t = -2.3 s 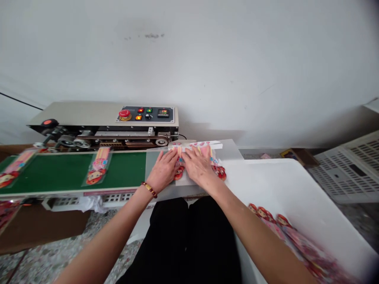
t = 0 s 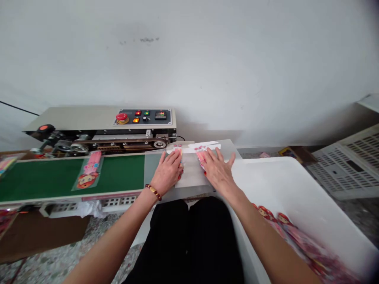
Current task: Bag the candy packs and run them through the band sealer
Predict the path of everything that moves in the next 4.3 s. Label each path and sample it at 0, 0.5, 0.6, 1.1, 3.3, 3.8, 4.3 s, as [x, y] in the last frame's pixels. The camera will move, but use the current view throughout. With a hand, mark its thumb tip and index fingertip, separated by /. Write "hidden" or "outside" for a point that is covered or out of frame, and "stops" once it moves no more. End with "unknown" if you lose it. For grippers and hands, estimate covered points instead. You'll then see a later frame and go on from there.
pink candy pack with doll face: [177, 164] [137, 161] [130, 166] [70, 171] hidden hidden hidden
pink candy pack with doll face: [203, 161] [178, 165] [177, 164] [165, 164] hidden hidden hidden
pink candy pack with doll face: hidden [213, 166] [213, 166] [204, 162] hidden hidden hidden
left hand: [180, 166]/[184, 154] [147, 163]/[150, 152] [155, 164]/[158, 154] [164, 167]/[168, 158] unknown
right hand: [206, 161]/[201, 153] [178, 160]/[177, 154] [177, 159]/[176, 154] [199, 165]/[196, 155] [232, 223]/[224, 206] [226, 218]/[219, 205] [231, 203]/[227, 198]

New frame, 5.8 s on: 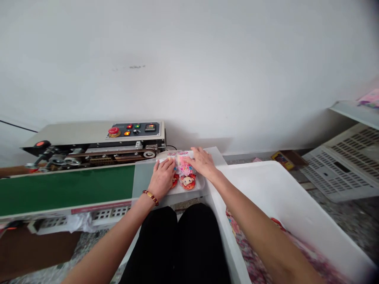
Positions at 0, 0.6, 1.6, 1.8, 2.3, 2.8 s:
pink candy pack with doll face: [173, 173] [137, 175] [10, 186] [10, 186] hidden hidden
pink candy pack with doll face: [187, 172] [169, 173] [123, 174] [98, 180] [98, 180] hidden
pink candy pack with doll face: hidden hidden [160, 175] [161, 175] [128, 175] [68, 182]
pink candy pack with doll face: hidden hidden hidden hidden [166, 175] [151, 174]
left hand: [173, 170]/[177, 163] [147, 173]/[153, 165] [135, 174]/[138, 165] [159, 175]/[164, 166] [136, 175]/[139, 167] [150, 174]/[153, 165]
right hand: [187, 158]/[190, 151] [164, 170]/[165, 166] [160, 170]/[159, 164] [170, 167]/[167, 161] [164, 170]/[163, 162] [178, 169]/[174, 162]

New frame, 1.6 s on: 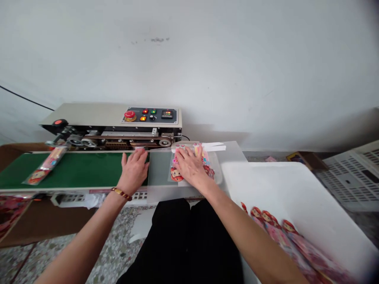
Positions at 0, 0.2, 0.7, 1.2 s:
pink candy pack with doll face: [139, 161] [115, 165] [115, 165] hidden
pink candy pack with doll face: [177, 165] [179, 166] [144, 162] [87, 164]
pink candy pack with doll face: hidden hidden [181, 165] [166, 163]
left hand: [150, 161]/[153, 153] [175, 165]/[180, 156] [152, 162]/[154, 155] [166, 163]/[168, 154]
right hand: [176, 160]/[175, 154] [187, 158]/[184, 152] [180, 161]/[179, 152] [195, 161]/[190, 153]

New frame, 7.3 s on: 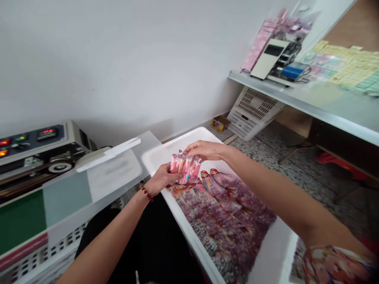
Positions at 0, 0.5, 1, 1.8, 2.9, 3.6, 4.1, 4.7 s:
bunch of pink candy packs: [185, 170] [148, 159] [124, 162] [109, 171] [115, 166] [120, 164] hidden hidden
pink candy pack with doll face: hidden hidden hidden hidden [75, 184] outside outside hidden
pink candy pack with doll face: hidden hidden hidden hidden [93, 179] [82, 183] outside outside
pink candy pack with doll face: hidden hidden hidden hidden hidden [79, 176] [76, 181] [69, 186]
left hand: [186, 177]/[183, 170] [152, 159]/[150, 155] unknown
right hand: [187, 158]/[183, 158] [161, 135]/[157, 140] [126, 153]/[128, 147] [117, 162]/[113, 160] [104, 171]/[98, 170] [106, 167]/[102, 164] [96, 176]/[92, 169] [112, 170]/[109, 164]

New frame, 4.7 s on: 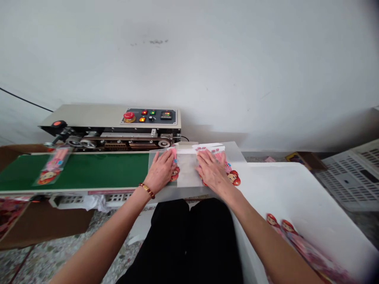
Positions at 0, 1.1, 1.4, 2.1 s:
pink candy pack with doll face: [173, 165] [57, 166] [57, 166] hidden
pink candy pack with doll face: [203, 164] [133, 165] [99, 165] [99, 165]
pink candy pack with doll face: hidden [179, 165] [172, 164] [94, 166]
pink candy pack with doll face: [227, 168] [227, 168] [229, 168] [193, 165]
left hand: [173, 163]/[175, 155] [161, 163]/[164, 156] [173, 165]/[177, 156] [189, 168]/[190, 157]
right hand: [197, 165]/[194, 157] [179, 161]/[175, 153] [207, 163]/[202, 154] [205, 161]/[200, 152]

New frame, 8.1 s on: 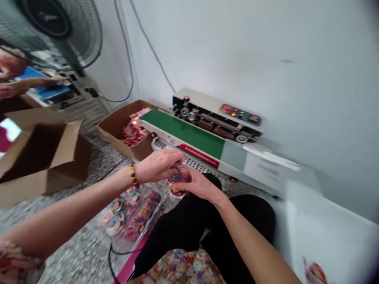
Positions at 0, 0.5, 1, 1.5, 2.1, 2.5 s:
bunch of pink and blue candy packs: [178, 177] [268, 170] [268, 167] [264, 166] [261, 163] [265, 167]
pink and blue candy pack: hidden hidden hidden [257, 159] [228, 148] [204, 132]
left hand: [180, 171]/[179, 169] [274, 152]/[262, 131] [264, 158]/[262, 155] [252, 160]/[258, 154] [230, 150]/[235, 145] [250, 159]/[254, 156]
right hand: [173, 184]/[173, 171] [267, 167]/[263, 161] [276, 159]/[271, 160] [270, 162]/[280, 151] [257, 157]/[255, 151] [264, 163]/[260, 156]

